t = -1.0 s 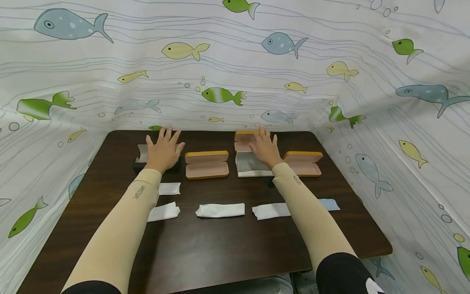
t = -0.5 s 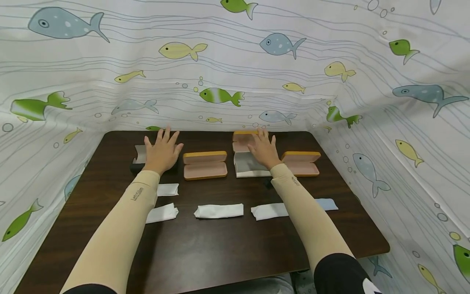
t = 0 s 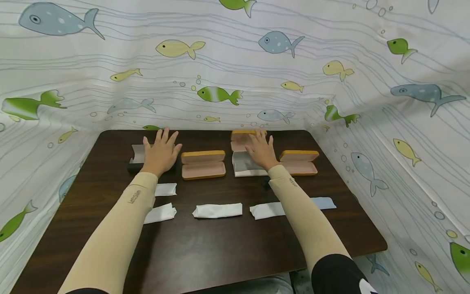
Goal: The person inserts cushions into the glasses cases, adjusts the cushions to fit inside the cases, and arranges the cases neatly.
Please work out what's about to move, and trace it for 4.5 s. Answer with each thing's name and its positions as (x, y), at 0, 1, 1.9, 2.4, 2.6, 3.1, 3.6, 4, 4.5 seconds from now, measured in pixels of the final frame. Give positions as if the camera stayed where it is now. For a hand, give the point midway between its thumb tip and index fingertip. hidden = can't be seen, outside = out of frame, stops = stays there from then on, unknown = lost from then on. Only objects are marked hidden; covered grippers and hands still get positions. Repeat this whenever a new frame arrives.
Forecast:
folded white cloth: (218, 211) (218, 211) (218, 211) (213, 209) (211, 204) (207, 174) (204, 170) stops
left hand: (173, 137) (188, 190) (198, 214) (191, 212) (190, 207) (188, 177) (185, 169) (181, 167) (180, 169)
right hand: (244, 140) (231, 191) (234, 214) (230, 210) (229, 204) (221, 175) (218, 169) (218, 169) (220, 164)

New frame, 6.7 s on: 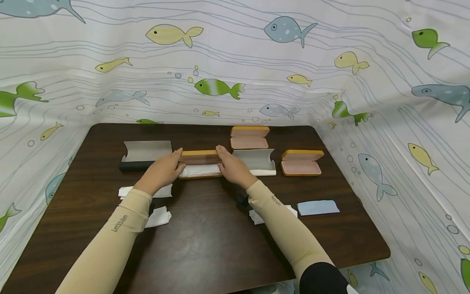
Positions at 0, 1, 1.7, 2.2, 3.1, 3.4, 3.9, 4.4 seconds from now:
left hand: (178, 157) (178, 168) (179, 175) (178, 176) (173, 170) (176, 174) stops
right hand: (212, 156) (215, 164) (216, 169) stops

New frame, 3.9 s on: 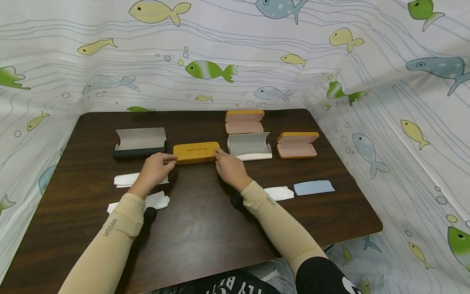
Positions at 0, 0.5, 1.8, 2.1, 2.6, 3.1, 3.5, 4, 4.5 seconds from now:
left hand: (170, 160) (172, 162) (201, 182) (218, 190) (244, 199) (250, 201) (251, 201) (251, 200) (252, 194)
right hand: (210, 157) (210, 158) (269, 173) (282, 188) (286, 192) (284, 190) (282, 193) (285, 195) (282, 182)

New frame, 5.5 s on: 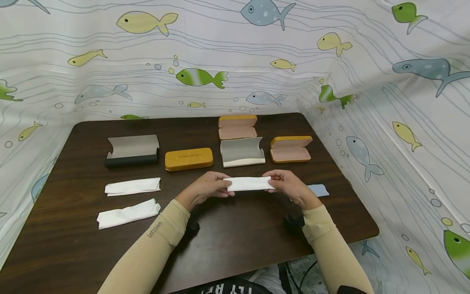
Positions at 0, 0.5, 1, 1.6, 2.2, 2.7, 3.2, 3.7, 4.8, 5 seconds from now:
folded white cloth: (248, 184) (246, 168) (241, 159) (242, 155) (244, 157) (242, 157) (242, 157) (242, 157) hidden hidden
left hand: (229, 184) (226, 168) (216, 157) (217, 155) (226, 163) (228, 169) (224, 155) (224, 150) (225, 180) (226, 183)
right hand: (262, 181) (257, 164) (252, 155) (252, 151) (257, 149) (253, 159) (254, 142) (249, 146) (251, 167) (250, 166)

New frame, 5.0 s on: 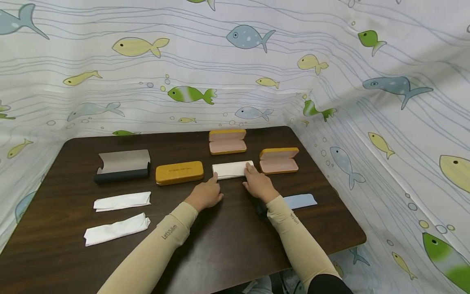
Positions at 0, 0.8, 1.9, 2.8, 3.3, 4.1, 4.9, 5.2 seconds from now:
folded light blue cloth: (299, 201) (299, 201) (299, 201) (299, 201) (299, 201) (290, 201) (280, 198) (280, 197)
left hand: (216, 194) (217, 193) (222, 193) (250, 203) (265, 207) (269, 210) (264, 207) (266, 207)
right hand: (240, 177) (240, 177) (241, 176) (294, 182) (305, 195) (302, 198) (290, 189) (289, 188)

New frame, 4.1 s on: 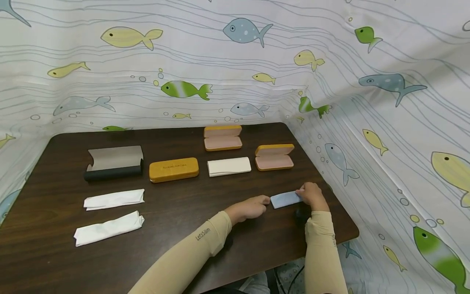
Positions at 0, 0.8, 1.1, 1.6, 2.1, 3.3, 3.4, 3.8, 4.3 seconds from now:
folded light blue cloth: (287, 198) (278, 196) (278, 194) (274, 187) (272, 175) (271, 160) stops
left hand: (265, 207) (260, 205) (262, 205) (255, 188) (251, 173) (248, 157) stops
right hand: (297, 195) (286, 186) (285, 185) (283, 177) (283, 170) (280, 157) (281, 157) (285, 156) (287, 154)

